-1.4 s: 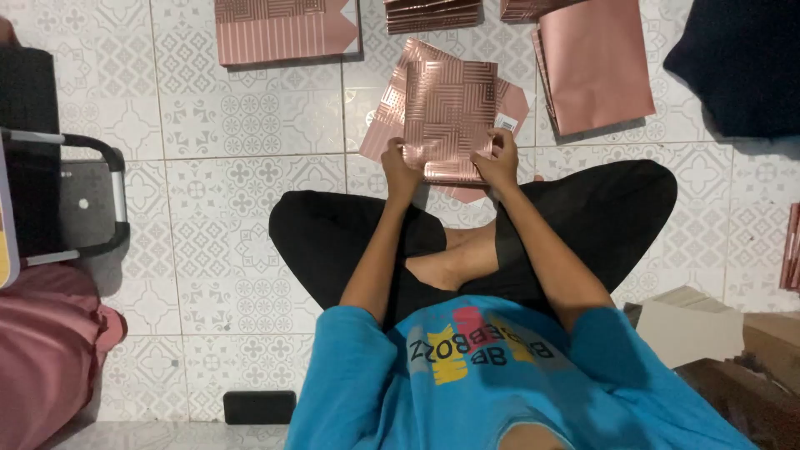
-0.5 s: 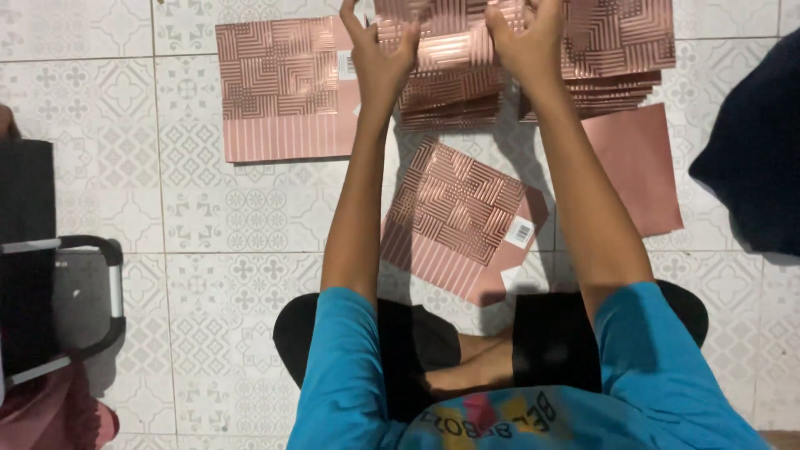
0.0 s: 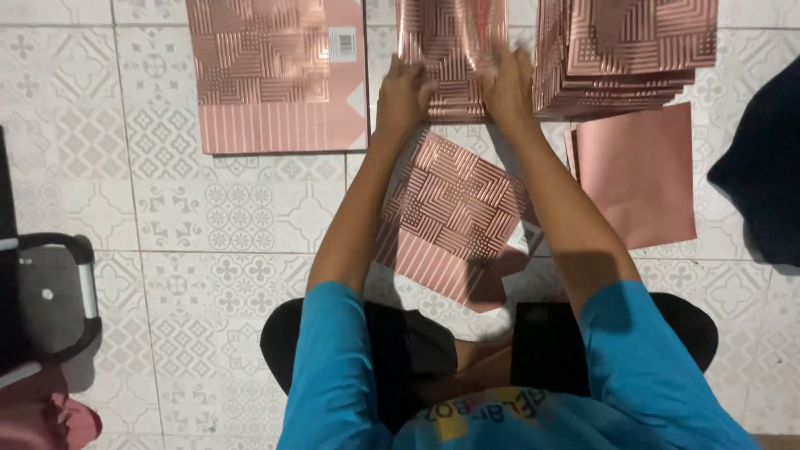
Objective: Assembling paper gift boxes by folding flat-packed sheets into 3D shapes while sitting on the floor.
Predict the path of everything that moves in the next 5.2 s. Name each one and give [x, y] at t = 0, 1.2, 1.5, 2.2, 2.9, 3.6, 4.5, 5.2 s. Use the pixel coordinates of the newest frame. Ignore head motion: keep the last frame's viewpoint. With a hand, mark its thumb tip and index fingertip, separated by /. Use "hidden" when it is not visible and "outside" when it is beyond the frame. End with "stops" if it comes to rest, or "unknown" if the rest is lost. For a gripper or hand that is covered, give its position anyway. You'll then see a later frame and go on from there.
folded copper patterned paper bags: [451, 53] [452, 68] [450, 79] [456, 72] [454, 73] [454, 65] [447, 61] [459, 62]
stack of folded copper patterned bags: [452, 115] [451, 137] hidden hidden hidden hidden hidden [459, 103]
left hand: [433, 86]/[422, 66] [417, 131]/[421, 106] [457, 141]/[418, 115] [444, 121]/[445, 88] [456, 129]/[452, 91] [443, 125]/[443, 103] [423, 124]/[419, 72] [419, 196]/[389, 158]
right hand: [484, 73]/[495, 37] [480, 140]/[474, 92] [440, 140]/[465, 104] [462, 126]/[467, 93] [453, 130]/[451, 94] [457, 123]/[452, 99] [463, 145]/[472, 105] [468, 162]/[496, 142]

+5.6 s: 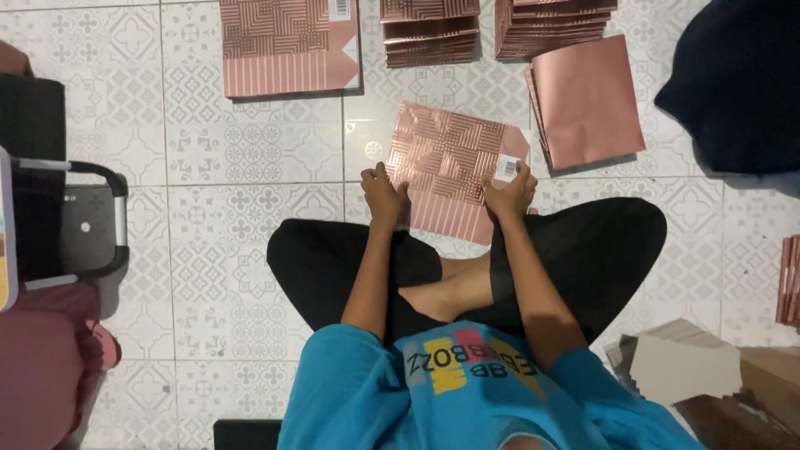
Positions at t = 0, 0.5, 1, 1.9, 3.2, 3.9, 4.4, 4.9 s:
folded copper patterned paper bags: [430, 9] [430, 9] outside outside [340, 32] [315, 65] [320, 68] [320, 45]
stack of folded copper patterned bags: [431, 44] [431, 44] [431, 44] [431, 44] [431, 44] [433, 34] [423, 36] outside
left hand: [407, 184]/[384, 165] [409, 149]/[390, 123] [409, 39]/outside [361, 1]/outside [328, 93]/[342, 84] [320, 118]/[283, 100] [320, 119]/[287, 108] [319, 98]/[287, 84]
right hand: [482, 181]/[517, 163] [476, 140]/[489, 119] [453, 36]/outside outside [388, 44]/[371, 48] [461, 33]/[505, 3] [442, 57]/[446, 57] [470, 2]/outside

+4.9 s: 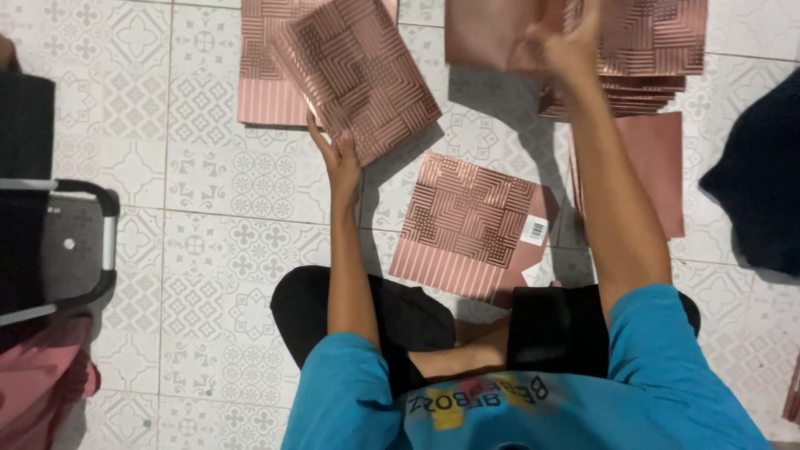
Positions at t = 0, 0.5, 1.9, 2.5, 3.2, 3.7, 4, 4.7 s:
folded copper patterned paper bags: [358, 77] [473, 63] hidden hidden hidden hidden hidden hidden
stack of folded copper patterned bags: [502, 27] [570, 10] [483, 53] [486, 54] [477, 49] stops
left hand: [348, 133]/[311, 112] [437, 87]/[427, 53] [433, 124]/[449, 70] [442, 133]/[449, 83] [431, 109]/[445, 70] [440, 121]/[451, 70] [452, 126]/[447, 69] [438, 100]/[449, 68]
right hand: [535, 38]/outside [634, 2]/outside [498, 117]/[506, 85] [516, 128]/[504, 83] [517, 108]/[506, 70] [523, 106]/[520, 106] [494, 125]/[517, 105] [522, 92]/[509, 73]

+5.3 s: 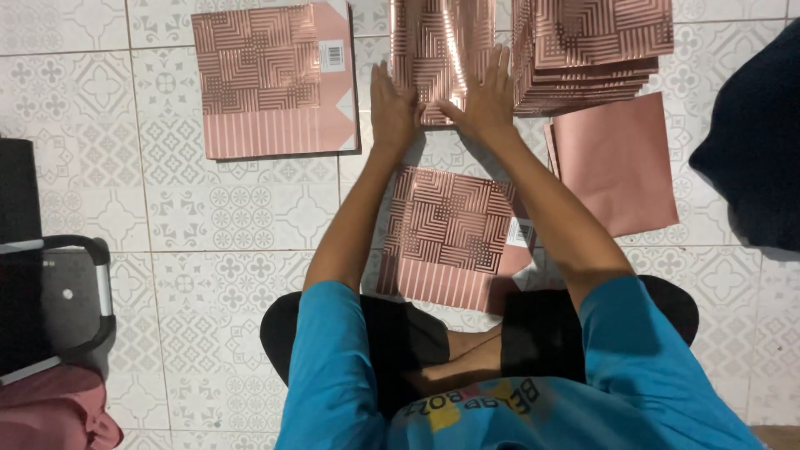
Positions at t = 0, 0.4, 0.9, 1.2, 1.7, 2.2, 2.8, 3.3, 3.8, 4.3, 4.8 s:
stack of folded copper patterned bags: [442, 58] [443, 55] [449, 67] [453, 123] stops
pink patterned flat gift bag sheet with barcode: [455, 239] [455, 239] [455, 239] [455, 239] [459, 226] [456, 227] [455, 237] [453, 242] [454, 240] [457, 234] [480, 281]
left hand: [422, 107]/[413, 102] [426, 126]/[441, 95] [450, 130]/[451, 110] [423, 207]/[415, 183] [409, 259]/[386, 241] [390, 266]/[375, 251] [409, 267]/[397, 248] [407, 276]/[405, 263] [397, 258]/[403, 269] [393, 274]/[376, 247] [327, 302]/[389, 260]
right hand: [434, 99]/[467, 50] [453, 103]/[465, 92] [469, 114]/[474, 108] [481, 181]/[491, 175] [516, 236]/[543, 217] [532, 241]/[541, 224] [518, 252]/[526, 234] [510, 255]/[524, 242] [518, 240]/[517, 255] [534, 257]/[537, 234] [627, 244]/[601, 247]

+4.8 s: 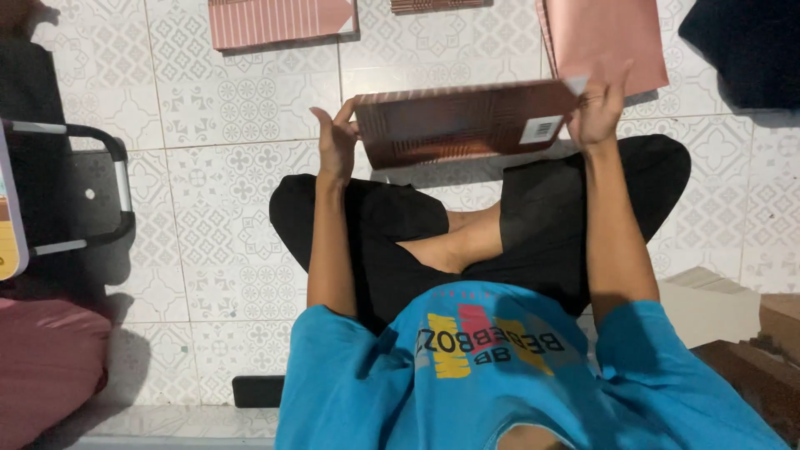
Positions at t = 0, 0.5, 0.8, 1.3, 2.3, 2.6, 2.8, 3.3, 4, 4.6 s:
pink patterned flat gift bag sheet with barcode: [465, 122] [455, 66] [445, 65] [444, 57] [441, 80] [441, 101] [449, 105] [450, 105] [436, 95] [435, 78]
left hand: [310, 115]/[373, 95] [370, 134]/[351, 87] [368, 122]/[361, 112] [376, 106]/[374, 102] [410, 120]/[373, 99] [431, 132]/[431, 121] [428, 141]/[404, 112] [393, 137]/[379, 125] [390, 123]/[374, 111] [388, 97]/[383, 93]
right hand: [613, 70]/[587, 75] [562, 106]/[569, 45] [534, 97]/[540, 82] [524, 82]/[530, 94] [453, 130]/[447, 114] [459, 124]/[454, 120] [471, 130]/[469, 104] [512, 121]/[526, 105] [496, 100]/[508, 84] [505, 82]/[509, 63]

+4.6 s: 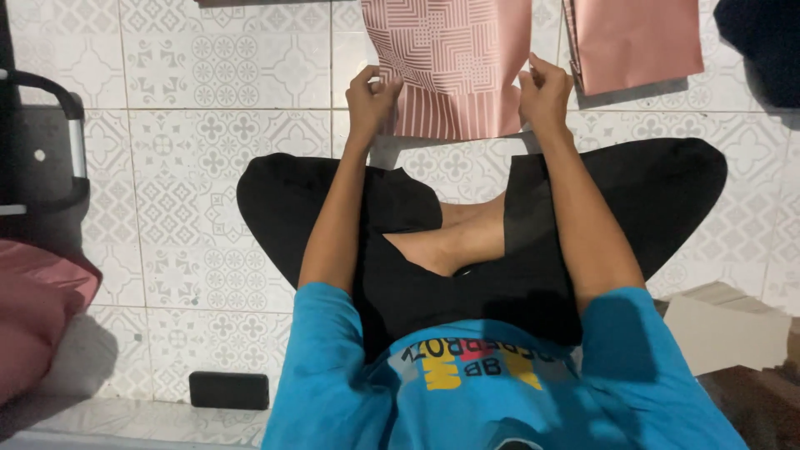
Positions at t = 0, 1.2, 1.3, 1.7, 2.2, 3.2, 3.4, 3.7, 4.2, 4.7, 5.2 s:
pink patterned flat gift bag sheet with barcode: [450, 65] [453, 59] [449, 57] [448, 30] [470, 54] [457, 55] [460, 54] [458, 69] [457, 42] [446, 62] [454, 54]
left hand: [397, 83]/[392, 78] [399, 76]/[399, 70] [377, 75]/[378, 70] [372, 60]/[365, 56] [373, 84]/[379, 79] [356, 91]/[344, 54] [386, 108]/[360, 56] [399, 88]/[362, 35] [379, 71]/[340, 50] [388, 88]/[378, 76] [423, 156]/[422, 91]
right hand: [525, 75]/[532, 54] [522, 77]/[542, 47] [535, 57]/[556, 25] [534, 43]/[544, 24] [538, 59]/[541, 35] [588, 90]/[577, 14] [539, 69]/[566, 15] [525, 53]/[555, 10] [546, 36]/[558, 22] [511, 69]/[499, 37] [444, 116]/[437, 91]

